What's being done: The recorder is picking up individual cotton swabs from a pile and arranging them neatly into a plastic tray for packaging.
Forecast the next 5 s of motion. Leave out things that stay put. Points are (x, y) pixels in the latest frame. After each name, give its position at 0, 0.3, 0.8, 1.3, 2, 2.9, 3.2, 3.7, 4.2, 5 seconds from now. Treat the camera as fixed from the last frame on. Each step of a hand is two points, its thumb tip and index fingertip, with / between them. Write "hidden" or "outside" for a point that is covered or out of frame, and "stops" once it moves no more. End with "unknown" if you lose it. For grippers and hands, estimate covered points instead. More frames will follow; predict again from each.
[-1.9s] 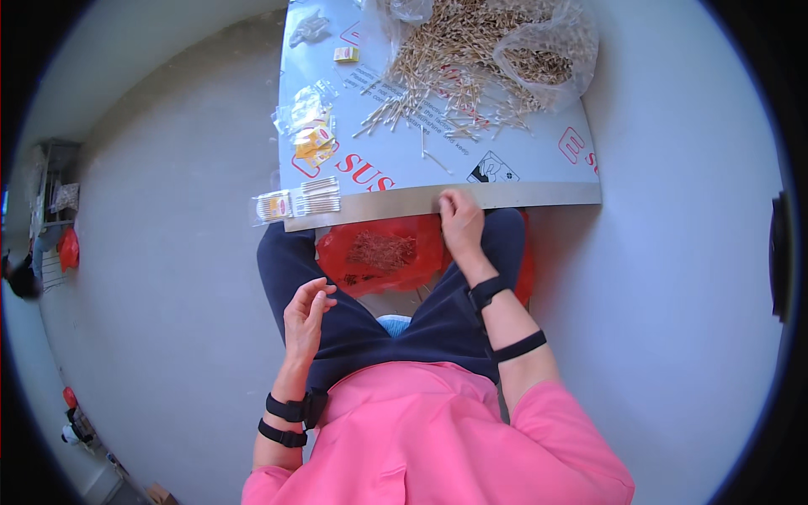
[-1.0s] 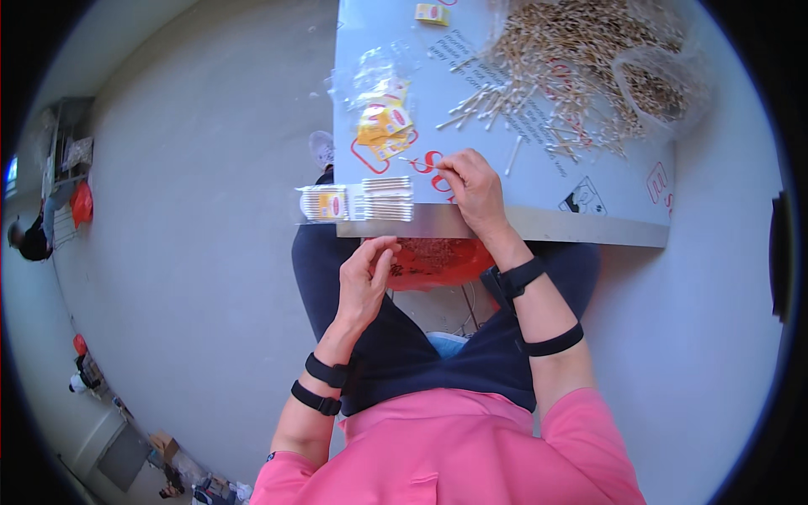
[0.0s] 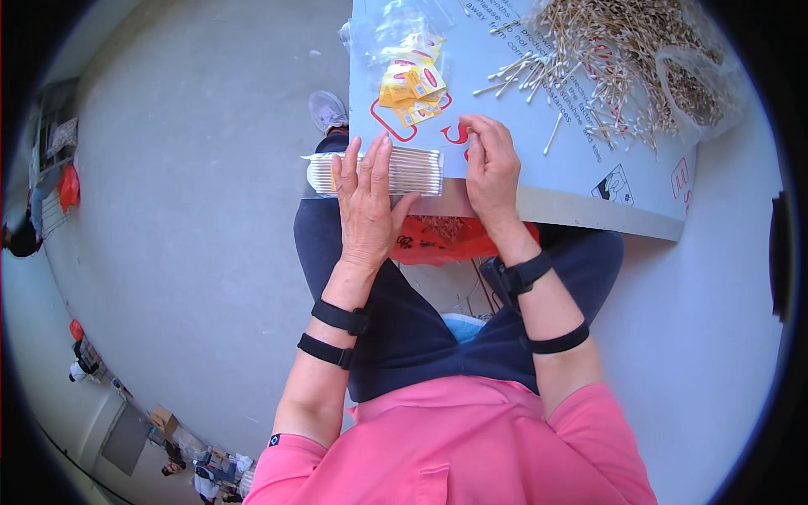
row of cotton swabs: (414, 172) (407, 168) (394, 168) (387, 168) (373, 169) (343, 174) stops
pile of loose cotton swabs: (606, 63) (606, 63) (606, 63) (606, 63) (606, 63) (606, 63) (606, 63) (606, 63) (606, 63) (574, 46)
left hand: (408, 196)/(387, 138) (339, 183)/(300, 154) (320, 146)/(337, 148) (330, 144)/(344, 150) (321, 143)/(337, 151) (316, 149)/(331, 159) (298, 159)/(303, 145) (465, 200)/(481, 183) (484, 176)/(494, 144) (479, 180)/(489, 147)
right hand: (469, 141)/(462, 121) (393, 187)/(413, 133) (396, 186)/(396, 140) (393, 188)/(386, 147) (375, 183)/(371, 142) (365, 162)/(362, 126) (465, 201)/(466, 178) (521, 157)/(530, 158) (521, 120)/(533, 105) (605, 40)/(619, 23)

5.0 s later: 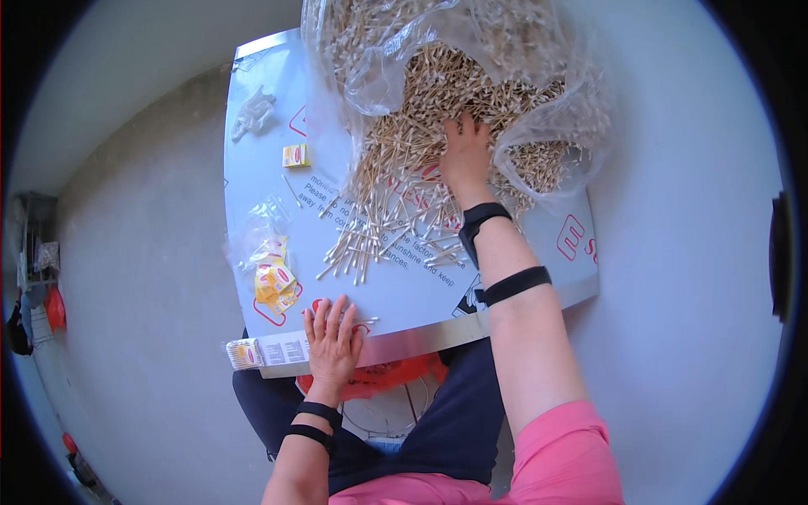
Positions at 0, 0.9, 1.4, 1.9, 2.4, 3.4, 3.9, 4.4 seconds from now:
pile of loose cotton swabs: (410, 177) (410, 208) (407, 216) (406, 220) (401, 222) (398, 233) stops
right hand: (444, 148)/(452, 123) (396, 241)/(398, 205) (378, 288)/(362, 255) (403, 276)/(402, 253) (459, 181)/(457, 178) (424, 227)/(419, 219) (378, 320)/(378, 311) (376, 311)/(375, 302)

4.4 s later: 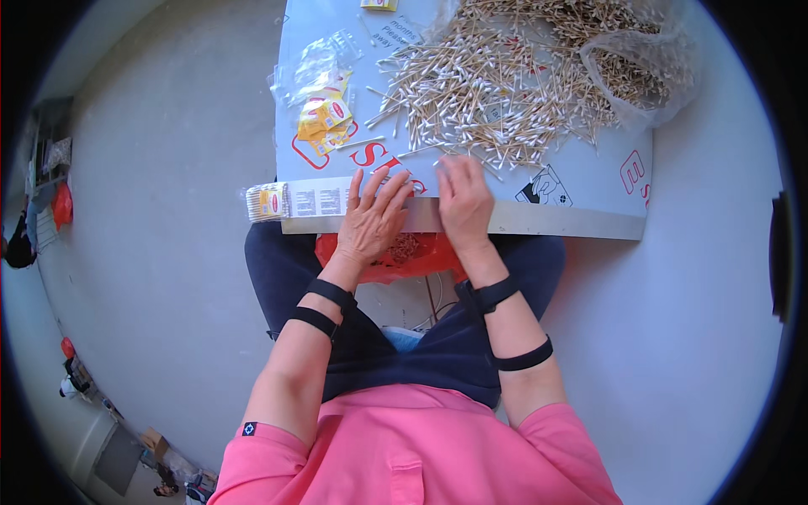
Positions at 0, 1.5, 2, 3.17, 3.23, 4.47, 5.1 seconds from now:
right hand: (437, 175)/(440, 162) (434, 179)/(440, 168) (435, 187)/(442, 175) (443, 186)/(444, 178) (457, 182)/(459, 174) (456, 194)/(465, 195) (452, 176)/(458, 164)

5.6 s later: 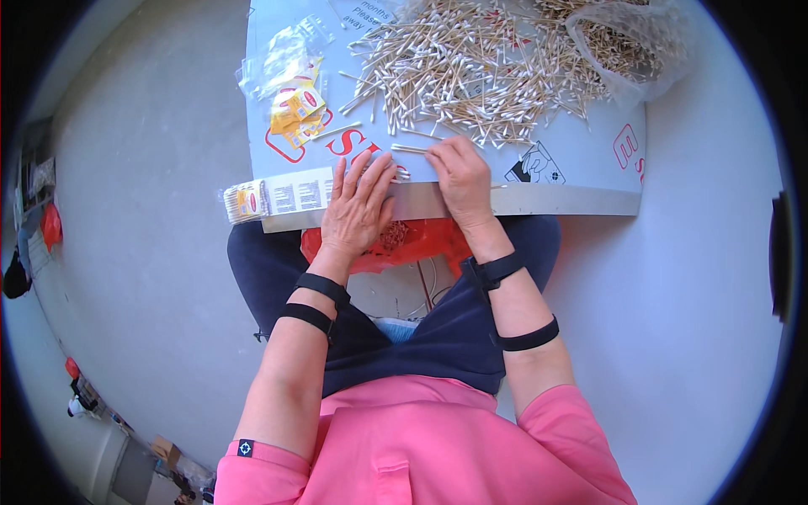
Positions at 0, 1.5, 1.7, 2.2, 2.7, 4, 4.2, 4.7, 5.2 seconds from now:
right hand: (428, 156)/(430, 150) (426, 159)/(432, 147) (414, 158)/(418, 146) (354, 133)/(353, 129) (376, 126)/(388, 124) (398, 127)/(409, 127) (417, 148)/(425, 149) (437, 148)/(441, 140) (424, 166)/(430, 157)

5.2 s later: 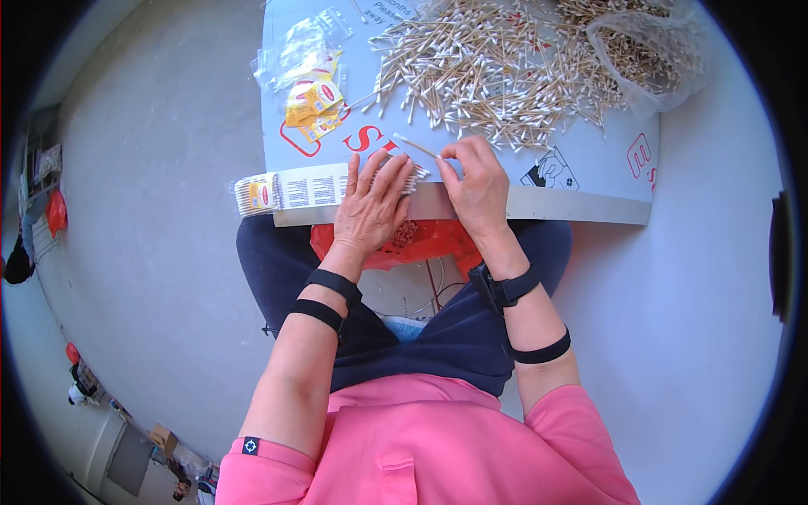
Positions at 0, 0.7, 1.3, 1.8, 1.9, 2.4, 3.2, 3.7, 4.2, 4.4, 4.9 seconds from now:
right hand: (441, 165)/(447, 157) (431, 162)/(433, 157) (431, 149)/(436, 149) (454, 158)/(453, 150) (454, 164)/(454, 157) (434, 158)/(438, 155) (444, 179)/(449, 176) (426, 136)/(431, 132) (429, 117)/(435, 119) (439, 130)/(444, 131) (436, 153)/(439, 152)

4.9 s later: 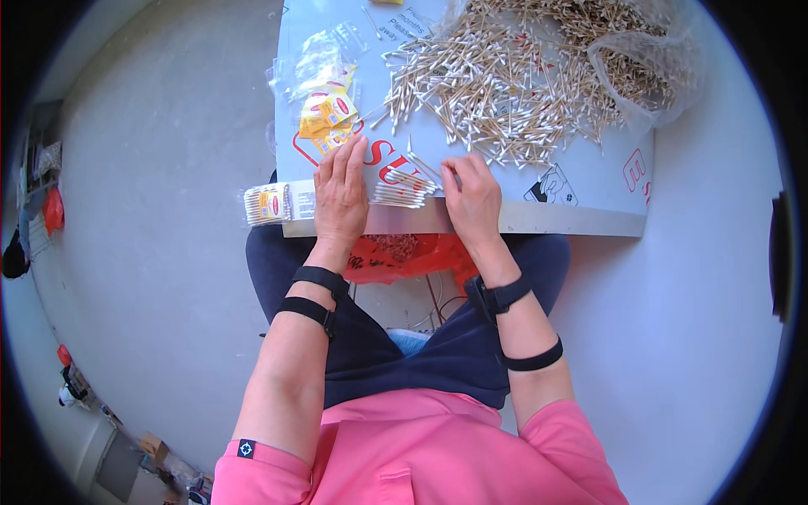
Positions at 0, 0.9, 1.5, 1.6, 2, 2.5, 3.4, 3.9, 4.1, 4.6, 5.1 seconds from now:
row of cotton swabs: (404, 188) (404, 188) (395, 189) (405, 192) (406, 191) (390, 192) (342, 197) stops
left hand: (353, 176)/(363, 138) (356, 191)/(339, 150) (397, 208)/(364, 151) (385, 199)/(359, 150) (383, 174)/(373, 135) (365, 176)/(353, 138) (337, 259)/(339, 249) (324, 245)/(326, 221) (327, 245)/(336, 216) (327, 247)/(341, 221) (319, 243)/(328, 208)
right hand: (444, 169)/(447, 168) (428, 229)/(435, 220) (418, 181)/(408, 164) (437, 182)/(431, 161) (438, 174)/(436, 147) (422, 172)/(417, 143) (385, 181)/(385, 177) (385, 208)/(384, 200) (370, 222)/(362, 209) (376, 221)/(372, 213) (374, 221)/(365, 209)

